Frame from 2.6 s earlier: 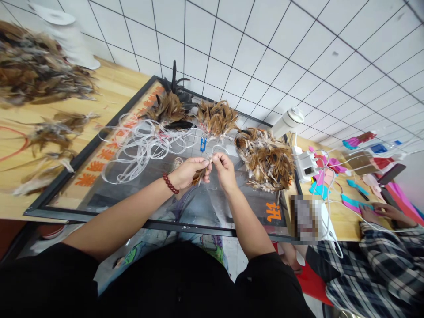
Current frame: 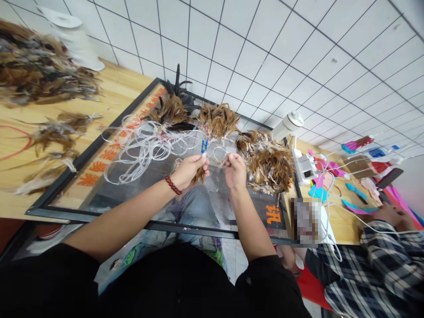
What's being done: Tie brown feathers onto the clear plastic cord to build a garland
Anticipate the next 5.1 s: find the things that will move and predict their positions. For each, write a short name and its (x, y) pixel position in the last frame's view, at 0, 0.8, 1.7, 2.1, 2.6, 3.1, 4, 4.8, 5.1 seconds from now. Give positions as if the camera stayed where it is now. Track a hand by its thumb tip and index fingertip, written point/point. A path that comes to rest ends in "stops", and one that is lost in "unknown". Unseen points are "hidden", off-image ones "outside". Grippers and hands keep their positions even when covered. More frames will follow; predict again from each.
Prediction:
bunch of brown feathers: (199, 173) (192, 161) (197, 164) (198, 166) (199, 166) (198, 164) (205, 146) (204, 150) (206, 150)
clear plastic cord piece: (219, 157) (219, 155) (214, 161) (213, 163) (210, 168) (209, 174) (205, 163) (204, 168) (204, 170)
left hand: (210, 158)/(209, 164) (197, 144)/(195, 150) (206, 154)/(205, 161) (207, 153)/(205, 160) (207, 155)/(207, 163) (208, 155)/(206, 161) (211, 138)/(209, 145) (211, 141)/(210, 146) (212, 144)/(209, 152)
right hand: (229, 155)/(228, 159) (228, 159)/(225, 156) (223, 158)/(219, 156) (223, 157)/(221, 159) (213, 162)/(210, 165) (212, 167)/(209, 166) (212, 141)/(212, 143) (217, 141)/(216, 141) (214, 143)/(212, 144)

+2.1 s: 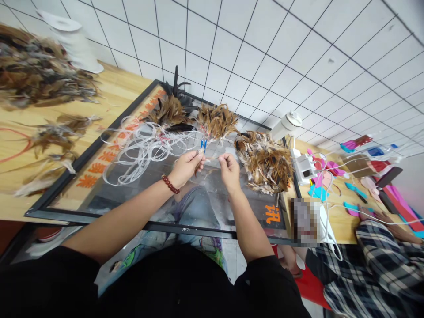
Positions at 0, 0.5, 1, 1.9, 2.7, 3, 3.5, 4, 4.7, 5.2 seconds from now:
bunch of brown feathers: (197, 167) (198, 166) (197, 164) (204, 147) (203, 151) (205, 151) (206, 151) (202, 158) (200, 158) (205, 159)
clear plastic cord piece: (212, 163) (209, 168) (208, 174) (204, 164) (203, 169) (203, 170) (203, 171) (205, 173) (207, 170) (214, 159)
left hand: (205, 154)/(204, 160) (206, 155)/(206, 163) (207, 156)/(205, 162) (210, 139)/(208, 146) (210, 141)/(209, 147) (211, 145)/(208, 152) (213, 144)/(210, 152) (215, 150)/(208, 157) (211, 147)/(210, 152) (216, 150)/(212, 155)
right hand: (221, 157)/(220, 160) (212, 163)/(209, 165) (211, 168)/(208, 166) (211, 141)/(211, 143) (216, 142)/(215, 142) (213, 143)/(211, 145) (216, 143)/(212, 140) (212, 146)/(206, 144) (218, 148)/(217, 146) (219, 153)/(216, 154)

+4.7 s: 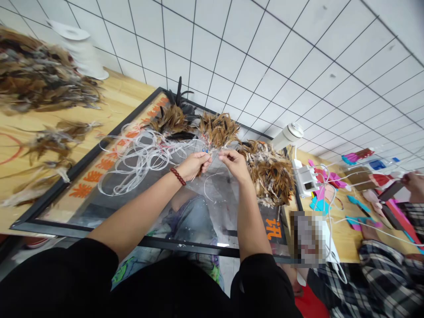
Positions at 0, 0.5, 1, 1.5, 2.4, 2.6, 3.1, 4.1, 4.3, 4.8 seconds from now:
bunch of brown feathers: (201, 168) (206, 170) (210, 173) (207, 178) (207, 171) (210, 178) (203, 165) (205, 160) (206, 160) (202, 168)
clear plastic cord piece: (207, 180) (215, 169) (219, 169) (220, 172) (219, 164) (222, 170) (210, 157) (215, 155) stops
left hand: (213, 157)/(211, 162) (217, 160)/(213, 165) (219, 170)/(217, 176) (223, 173)/(217, 180) (220, 163)/(216, 169) (224, 169)/(219, 174) (206, 162)/(209, 166) (212, 156)/(214, 160) (214, 157)/(214, 160) (213, 155)/(212, 156)
right hand: (219, 158)/(218, 156) (220, 163)/(217, 164) (220, 164)/(221, 168) (215, 165)/(217, 167) (222, 158)/(222, 157) (218, 160)/(218, 160) (213, 163)/(211, 166) (224, 155)/(219, 158) (220, 157)/(215, 152) (216, 160)/(215, 163)

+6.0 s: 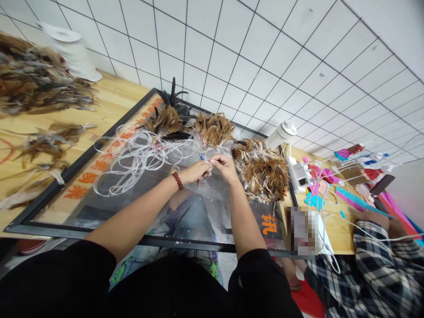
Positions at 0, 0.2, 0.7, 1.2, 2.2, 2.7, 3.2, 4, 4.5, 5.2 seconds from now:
bunch of brown feathers: (202, 174) (203, 172) (206, 172) (205, 172) (203, 160) (204, 159) (215, 160) (226, 159) (217, 155) (217, 144)
left hand: (212, 167)/(209, 172) (214, 164)/(209, 171) (215, 167)/(210, 174) (215, 165)/(209, 170) (207, 159)/(207, 160) (206, 156)/(207, 158) (209, 158)/(209, 160) (209, 160)/(209, 157) (211, 165)/(209, 167) (208, 162)/(207, 159)
right hand: (211, 161)/(211, 162) (214, 158)/(213, 159) (210, 162)/(208, 163) (211, 161)/(211, 165) (208, 161)/(207, 163) (210, 158)/(208, 155) (217, 153)/(217, 157) (218, 157)/(220, 157) (213, 158)/(214, 159) (215, 152)/(217, 159)

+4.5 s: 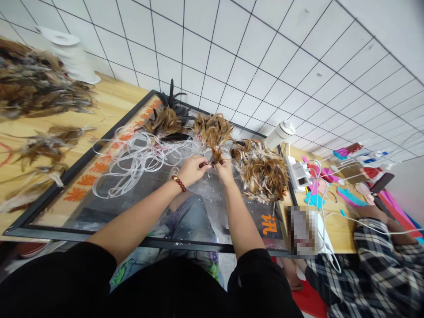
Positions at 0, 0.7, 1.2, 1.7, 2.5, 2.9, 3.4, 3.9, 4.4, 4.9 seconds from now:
bunch of brown feathers: (216, 155) (216, 144) (224, 145) (236, 151) hidden hidden hidden hidden hidden hidden
small brown feather sprig: hidden hidden hidden hidden hidden hidden (235, 156) (216, 160) (214, 163) (211, 158)
left hand: (210, 166)/(208, 167) (208, 163)/(206, 159) (203, 162)/(204, 156) (203, 162)/(204, 156) (205, 165)/(207, 161) (205, 166)/(208, 160) (204, 164)/(206, 159) (204, 161)/(206, 158) (204, 161)/(206, 158) (220, 170)/(216, 173)
right hand: (212, 159)/(213, 160) (214, 152)/(216, 160) (217, 146)/(219, 143) (233, 161)/(234, 161) (213, 174)/(213, 169) (212, 174)/(213, 169) (229, 171)/(230, 167) (225, 175)/(220, 172) (224, 174)/(223, 173) (218, 170)/(218, 172)

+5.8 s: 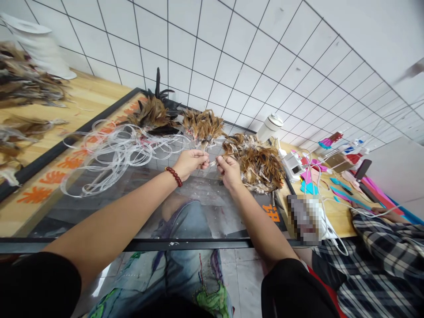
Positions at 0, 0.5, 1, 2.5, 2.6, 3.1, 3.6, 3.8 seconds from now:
small brown feather sprig: (224, 154) (211, 154) (217, 152) (207, 143) (207, 143) (204, 140) (211, 146) (201, 141)
left hand: (211, 157)/(209, 157) (215, 167)/(214, 170) (216, 164)/(213, 168) (213, 156)/(212, 159) (212, 156)/(212, 158) (210, 153)/(210, 155) (215, 157)/(213, 159) (210, 152)/(210, 154)
right hand: (219, 156)/(220, 162) (213, 161)/(213, 164) (218, 157)/(217, 159) (210, 164)/(212, 163) (207, 168)/(210, 161) (210, 164)/(210, 165) (217, 160)/(217, 163) (226, 160)/(225, 158)

